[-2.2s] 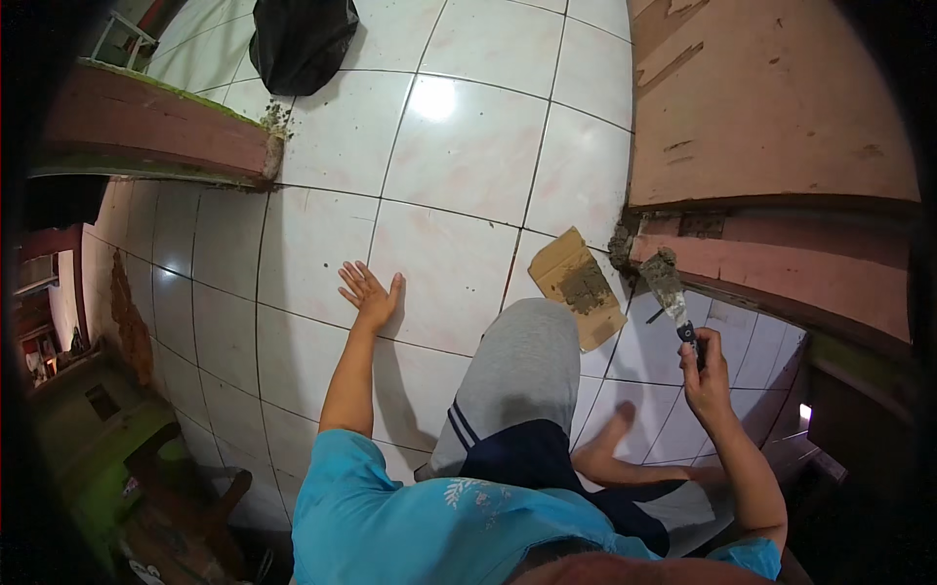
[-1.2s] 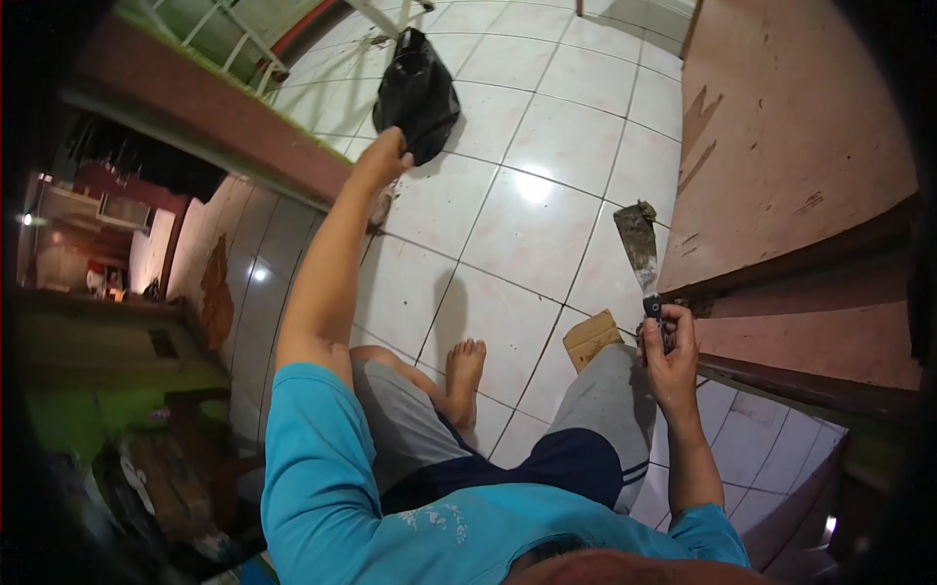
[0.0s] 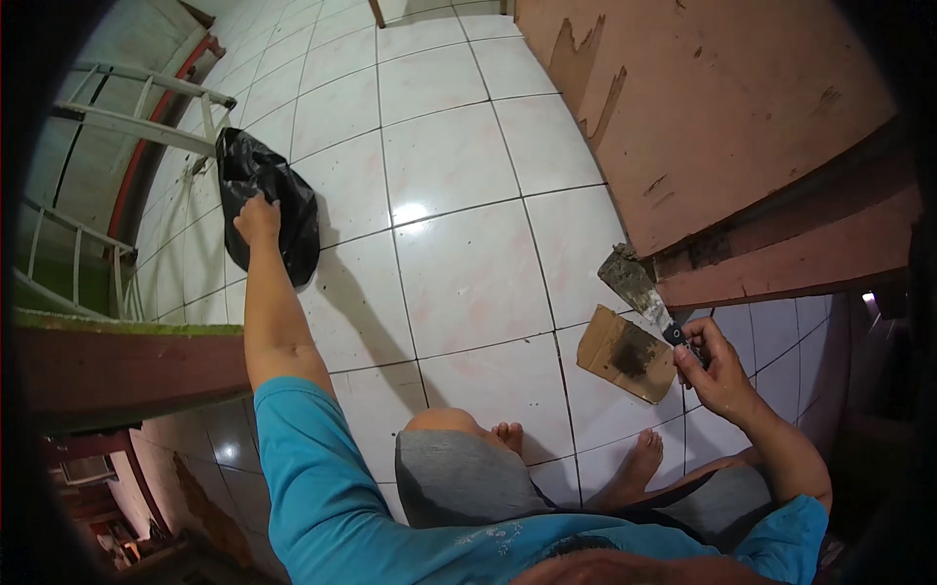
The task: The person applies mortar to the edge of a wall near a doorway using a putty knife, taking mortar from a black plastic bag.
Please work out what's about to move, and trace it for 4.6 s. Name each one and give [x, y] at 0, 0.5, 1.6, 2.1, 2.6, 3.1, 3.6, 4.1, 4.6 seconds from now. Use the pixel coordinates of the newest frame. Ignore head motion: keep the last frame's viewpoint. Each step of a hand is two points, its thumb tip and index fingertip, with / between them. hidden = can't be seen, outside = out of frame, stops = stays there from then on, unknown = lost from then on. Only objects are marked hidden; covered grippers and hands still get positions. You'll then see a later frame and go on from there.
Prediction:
putty knife with black handle: [657, 313] [652, 307] [675, 325] [677, 289] [622, 296] [575, 305] [548, 306] [526, 306] [510, 306]
black plastic bag: [272, 208] [271, 193] [480, 283] [526, 311] [516, 310] [483, 344] [472, 345] stops
left hand: [277, 201]/[259, 195] [294, 202]/[288, 195] [549, 309]/[541, 308] [558, 308]/[547, 279] [475, 275]/[469, 260] [398, 388]/[380, 363] [413, 401]/[389, 357] [410, 398]/[387, 361] [403, 424]/[385, 360]
right hand: [678, 350]/[682, 341] [675, 343]/[677, 331] [693, 365]/[695, 351] [694, 333]/[694, 328] [661, 323]/[661, 303] [634, 318]/[621, 292] [519, 325]/[516, 318] [529, 329]/[538, 330] [529, 334]/[532, 333]

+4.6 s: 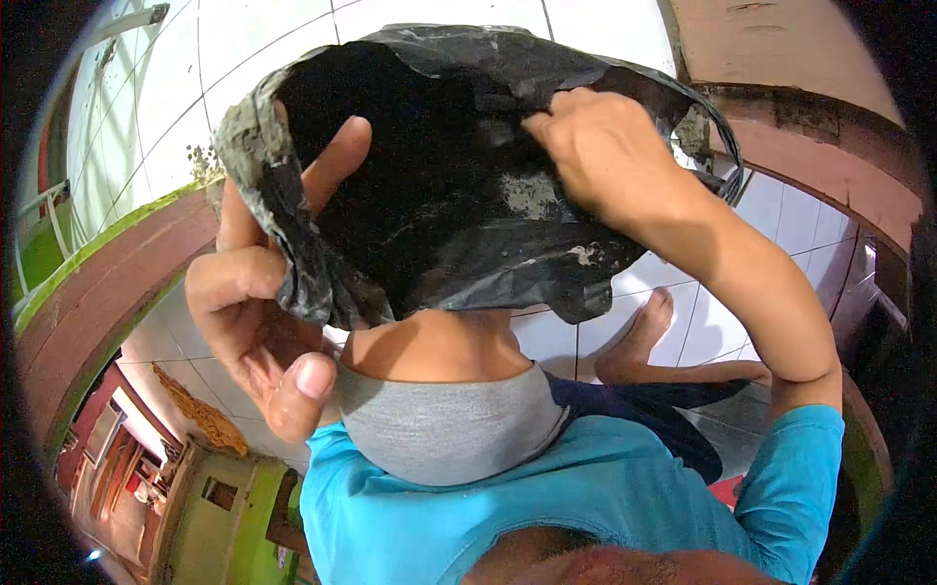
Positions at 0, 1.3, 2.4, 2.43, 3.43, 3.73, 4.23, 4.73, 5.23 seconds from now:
putty knife with black handle: [515, 107] [543, 142] hidden hidden hidden hidden [529, 173] [518, 166] [507, 159]
black plastic bag: [457, 175] [471, 167] [433, 145] [439, 137] [471, 143] [486, 159] stops
left hand: [323, 387]/[254, 256] [354, 369]/[301, 242] [311, 256]/[295, 151] [320, 238]/[306, 136] [339, 310]/[314, 188] [372, 325]/[349, 204] [366, 322]/[333, 189] [366, 336]/[327, 196] [366, 328]/[345, 194]
right hand: [545, 152]/[548, 151] [580, 153]/[577, 142] [503, 170]/[507, 168] [507, 162]/[511, 158] [542, 148]/[536, 138] [585, 155]/[568, 139] [558, 181]/[558, 172] [563, 153]/[551, 144] [546, 164]/[532, 145]

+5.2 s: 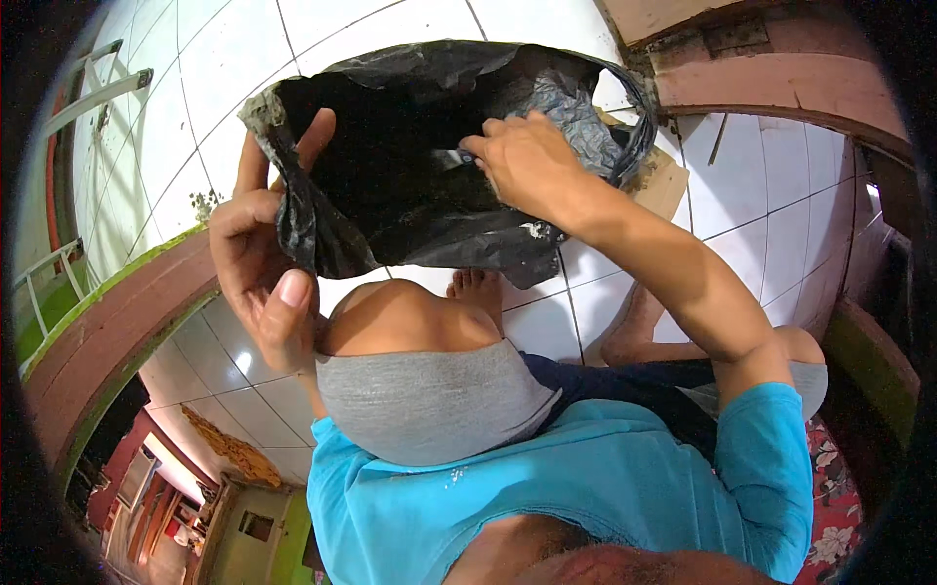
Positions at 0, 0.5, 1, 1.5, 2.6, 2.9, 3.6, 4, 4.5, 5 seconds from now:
putty knife with black handle: [458, 156] [500, 148] [485, 149] [471, 158] [712, 157] [713, 178] [675, 176] [671, 176] [665, 165] [654, 159]
black plastic bag: [436, 158] [434, 161] [438, 164] [434, 166] [427, 147] [426, 137] [406, 148] stops
left hand: [298, 277]/[279, 186] [300, 286]/[283, 189] [319, 297]/[300, 197] [319, 288]/[298, 191] [266, 218]/[256, 161] [227, 200]/[233, 167] unknown
right hand: [494, 153]/[480, 139] [538, 151]/[523, 131] [512, 153]/[511, 144] [501, 157]/[500, 146] [755, 195]/[739, 172] [735, 206]/[727, 188] [685, 196]/[681, 184] [685, 196]/[676, 178] [682, 182]/[668, 165] [675, 178]/[665, 164]

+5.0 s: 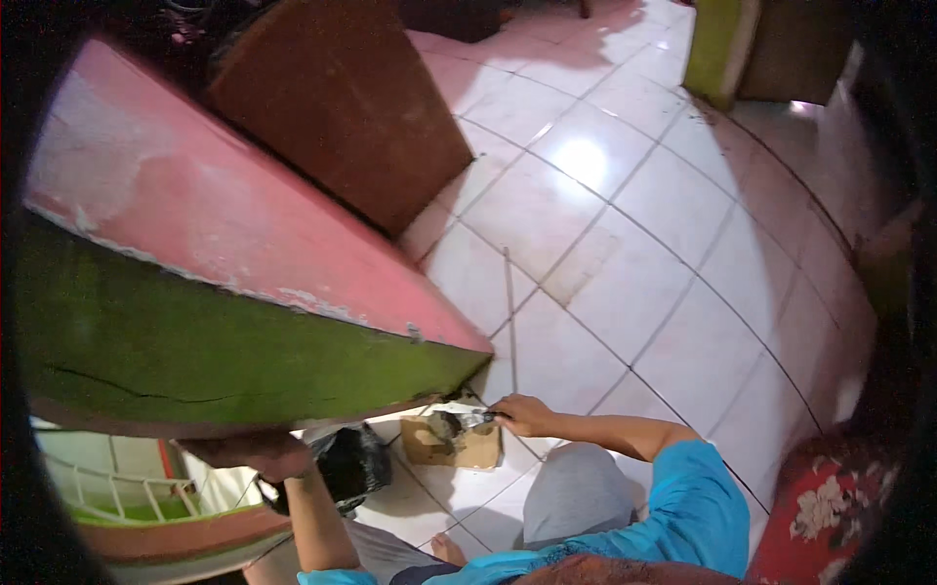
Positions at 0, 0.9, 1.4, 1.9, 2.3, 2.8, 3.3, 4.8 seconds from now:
putty knife with black handle: [471, 418] [501, 394] [489, 391] [495, 402] [485, 409] [482, 407] [478, 396] [476, 375]
left hand: [234, 464]/[179, 430] [309, 485]/[244, 471] [283, 497]/[251, 490] [293, 488]/[265, 482] [262, 484]/[250, 469] [260, 476]/[252, 458] [264, 470]/[256, 452] [281, 458]/[279, 445]
right hand: [498, 419]/[493, 410] [524, 398]/[520, 387] [512, 396]/[507, 384] [518, 406]/[512, 394] [512, 419]/[508, 407] [505, 417]/[502, 406] [496, 407]/[497, 398] [483, 375]/[492, 376]

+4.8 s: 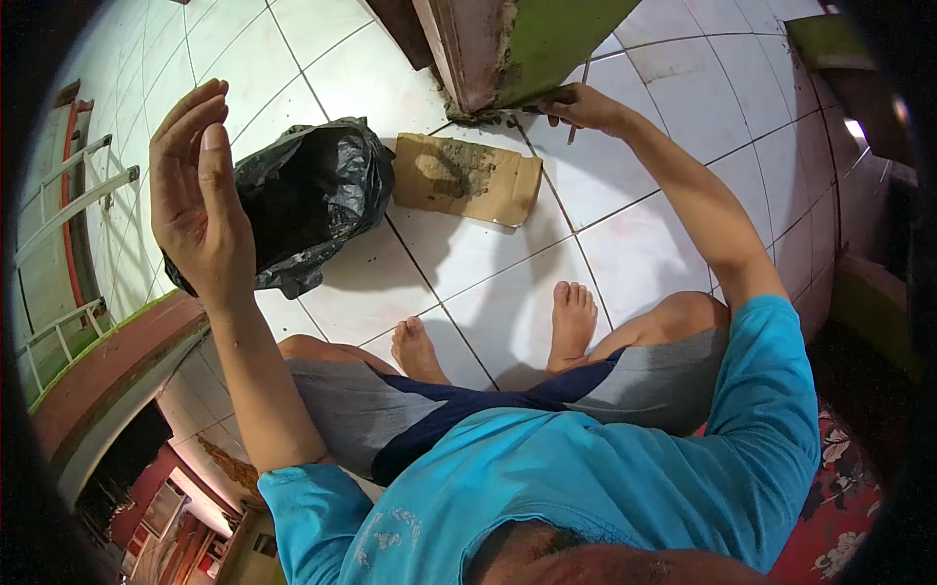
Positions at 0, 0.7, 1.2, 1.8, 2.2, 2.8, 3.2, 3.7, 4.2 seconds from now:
putty knife with black handle: [524, 105] [543, 102] [536, 100] [536, 124] [487, 148] [485, 129] [476, 123] stops
left hand: [212, 130]/[220, 95] [199, 135]/[219, 99] [204, 139]/[221, 102] [283, 233]/[301, 210] [332, 311]/[349, 324] [469, 347]/[463, 360] [472, 338]/[465, 353] [471, 334]/[464, 351] [469, 328]/[464, 347]
right hand: [538, 107]/[541, 115] [566, 98]/[571, 106] [553, 99]/[551, 97] [562, 133]/[564, 126] [508, 169]/[510, 152] [489, 162]/[503, 146] [482, 158]/[496, 142] [483, 160]/[496, 145] [480, 151]/[493, 137]

